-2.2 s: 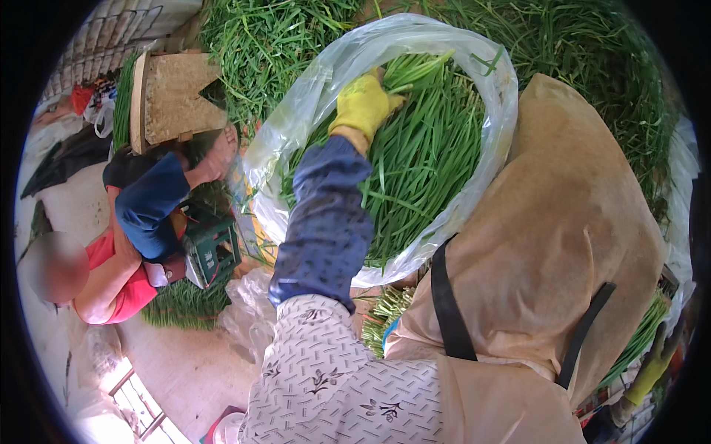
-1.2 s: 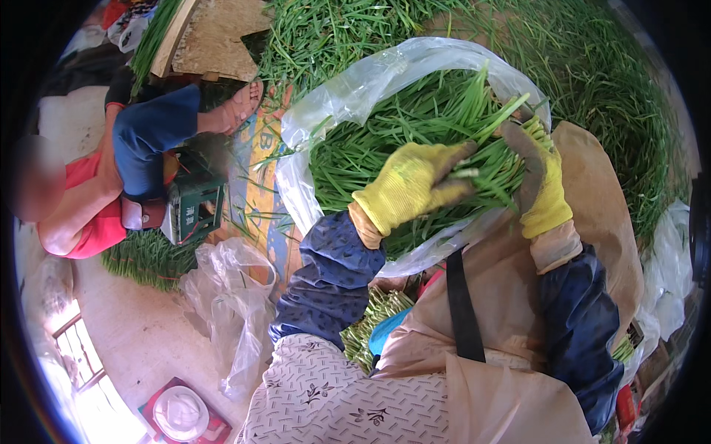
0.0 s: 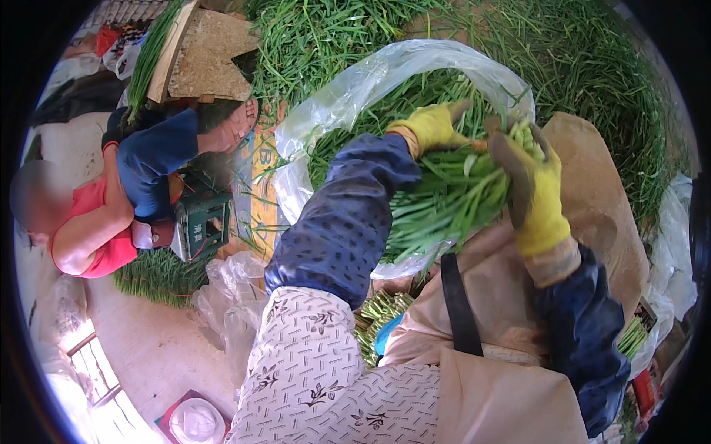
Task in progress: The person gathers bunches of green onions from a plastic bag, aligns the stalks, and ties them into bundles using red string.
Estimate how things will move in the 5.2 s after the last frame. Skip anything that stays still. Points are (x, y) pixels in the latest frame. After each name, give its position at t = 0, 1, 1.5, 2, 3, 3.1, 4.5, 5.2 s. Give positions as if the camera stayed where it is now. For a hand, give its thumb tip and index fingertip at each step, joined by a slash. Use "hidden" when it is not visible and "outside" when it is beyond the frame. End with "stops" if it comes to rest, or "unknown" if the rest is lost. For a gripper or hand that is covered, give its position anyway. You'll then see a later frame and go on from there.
bunch of green onions: (461, 189) hidden (624, 365) (582, 278) (568, 212) (565, 201) (615, 270) (609, 282)
left hand: (465, 146)/(466, 101) outside (528, 315)/(538, 288) (500, 364)/(521, 330) (492, 327)/(498, 318) (487, 324)/(493, 315) (582, 356)/(586, 339) (576, 359)/(584, 340)

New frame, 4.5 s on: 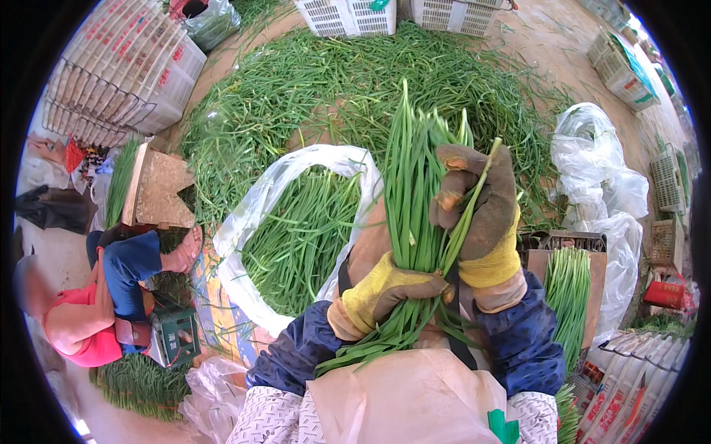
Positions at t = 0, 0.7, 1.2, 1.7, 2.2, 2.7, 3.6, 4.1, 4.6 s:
bunch of green onions: (417, 211) (429, 224) (418, 226) (392, 220) (396, 242) (409, 245) (446, 241) (433, 259) (430, 269)
left hand: (447, 284)/(446, 273) (449, 292)/(453, 277) (411, 296)/(414, 265) (366, 322)/(375, 293) (360, 337)/(371, 312) (363, 341)/(371, 304) (352, 318)/(369, 273) (330, 309)/(376, 270) (347, 299)/(386, 270)
right hand: (503, 148)/(442, 150) (483, 242)/(479, 233) (618, 296)/(620, 292) (496, 222)/(493, 232) (518, 225)/(513, 234) (459, 222)/(469, 182) (537, 166)/(537, 160) (495, 210)/(494, 137) (519, 147)/(529, 122)

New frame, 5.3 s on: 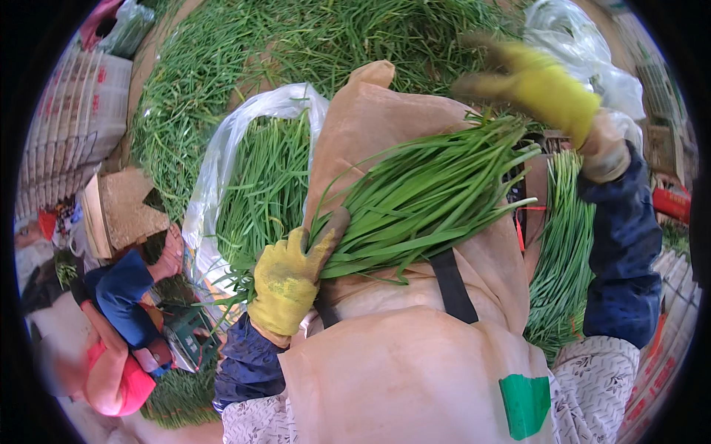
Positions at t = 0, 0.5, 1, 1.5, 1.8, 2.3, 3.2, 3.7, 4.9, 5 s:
bunch of green onions: (417, 200) (366, 179) (356, 180) (361, 180) (365, 187) (356, 193) (377, 201) (374, 224) (386, 206) (386, 205)
left hand: (308, 261)/(336, 223) (329, 296)/(326, 261) (321, 298)/(329, 268) (320, 292)/(321, 267) (320, 292)/(326, 264) (322, 296)/(334, 260) (338, 307)/(343, 257) (328, 326)/(337, 261) (330, 321)/(340, 262) (328, 317)/(333, 263)
right hand: (480, 87)/(481, 53) (539, 55)/(541, 39) (427, 130)/(437, 100) (465, 69)/(467, 63) (535, 62)/(539, 41) (439, 102)/(434, 96) (433, 104)/(428, 73) (432, 137)/(424, 101) (468, 130)/(457, 119) (477, 128)/(465, 120)

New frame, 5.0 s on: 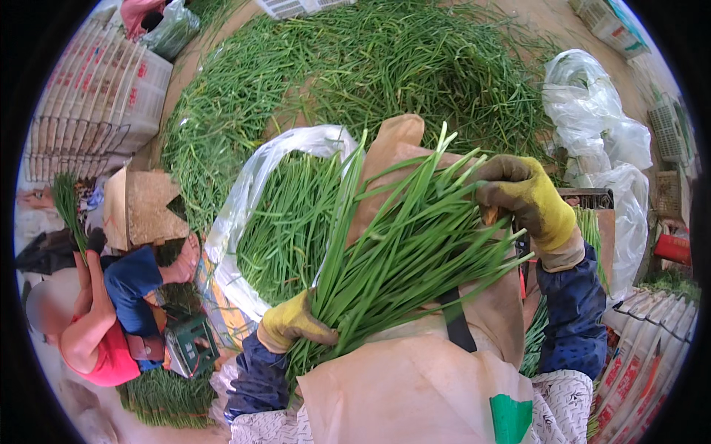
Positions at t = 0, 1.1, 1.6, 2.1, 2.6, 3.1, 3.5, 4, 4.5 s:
bunch of green onions: (400, 250) (407, 265) (415, 256) (401, 245) (382, 257) (398, 255) (392, 262) (391, 259) (390, 267)
left hand: (338, 342)/(347, 295) (350, 343)/(356, 311) (343, 342)/(350, 303) (328, 333)/(331, 290) (321, 336)/(327, 300) (337, 336)/(339, 293) (325, 333)/(331, 302) (323, 331)/(319, 285) (327, 338)/(328, 292)
right hand: (481, 193)/(473, 184) (424, 174)/(426, 156) (544, 124)/(550, 115) (522, 136)/(525, 125) (442, 193)/(446, 174) (538, 121)/(543, 117) (450, 184)/(454, 153) (485, 176)/(476, 157) (457, 196)/(474, 180)

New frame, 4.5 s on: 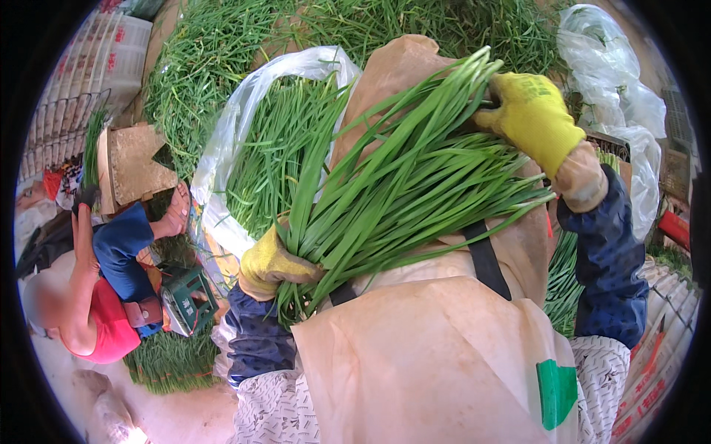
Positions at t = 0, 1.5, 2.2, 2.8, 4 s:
bunch of green onions: (400, 189) (441, 155) (443, 173) (444, 174) (434, 170)
left hand: (327, 277)/(326, 222) (348, 224)/(395, 205) (340, 229)/(372, 203) (348, 223)/(384, 201) (328, 233)/(363, 200)
right hand: (478, 110)/(496, 97) (582, 60)/(591, 51) (530, 97)/(528, 83) (494, 67)/(485, 52) (515, 111)/(518, 100)

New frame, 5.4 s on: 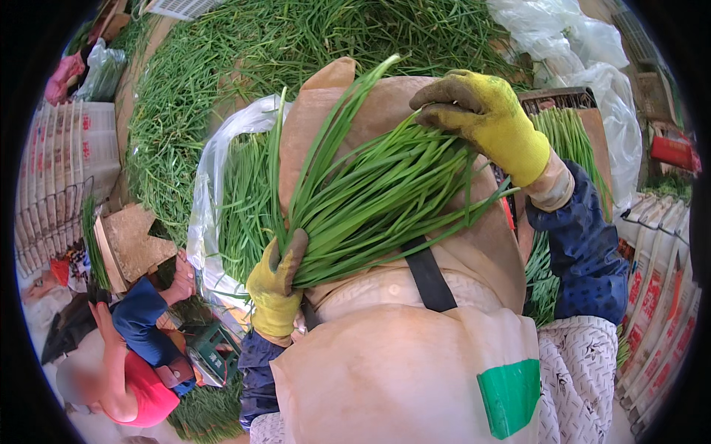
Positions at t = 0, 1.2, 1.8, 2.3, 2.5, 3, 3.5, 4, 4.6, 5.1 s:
bunch of green onions: (372, 200) (315, 189) (412, 31) (539, 22) (458, 40) (316, 192) (304, 172) (207, 41) hidden (634, 230)
left hand: (293, 272)/(303, 233) (204, 278)/(209, 211) (357, 143)/(384, 75) (286, 85)/(285, 31) (253, 154)/(276, 57) (248, 189)/(261, 150) (273, 138)/(281, 104) unknown
right hand: (431, 114)/(427, 102) (437, 288)/(408, 266) (479, 7)/outside (560, 48)/(520, 46) (464, 148)/(460, 72) (398, 245)/(375, 143) (329, 221)/(308, 129) (393, 196)/(511, 6) unknown

